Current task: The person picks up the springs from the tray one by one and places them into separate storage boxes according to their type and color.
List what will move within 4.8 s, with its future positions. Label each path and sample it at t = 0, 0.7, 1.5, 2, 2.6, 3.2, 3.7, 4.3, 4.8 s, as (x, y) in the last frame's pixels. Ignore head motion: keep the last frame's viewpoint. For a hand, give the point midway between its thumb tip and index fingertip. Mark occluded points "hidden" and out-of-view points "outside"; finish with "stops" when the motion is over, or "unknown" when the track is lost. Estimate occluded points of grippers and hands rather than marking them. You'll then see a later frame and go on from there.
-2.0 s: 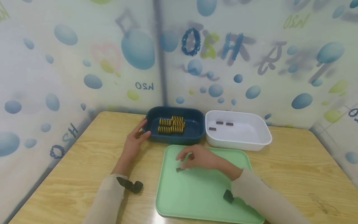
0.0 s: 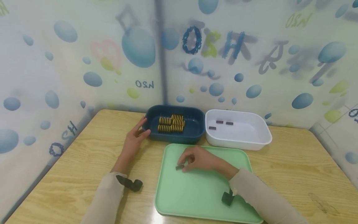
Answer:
small dark brown spring: (180, 167) (179, 167) (196, 146) (210, 135) (220, 127) (223, 124) (222, 126) (222, 129) (222, 129)
right hand: (177, 168) (178, 167) (195, 147) (209, 136) (218, 129) (222, 126) (221, 127) stops

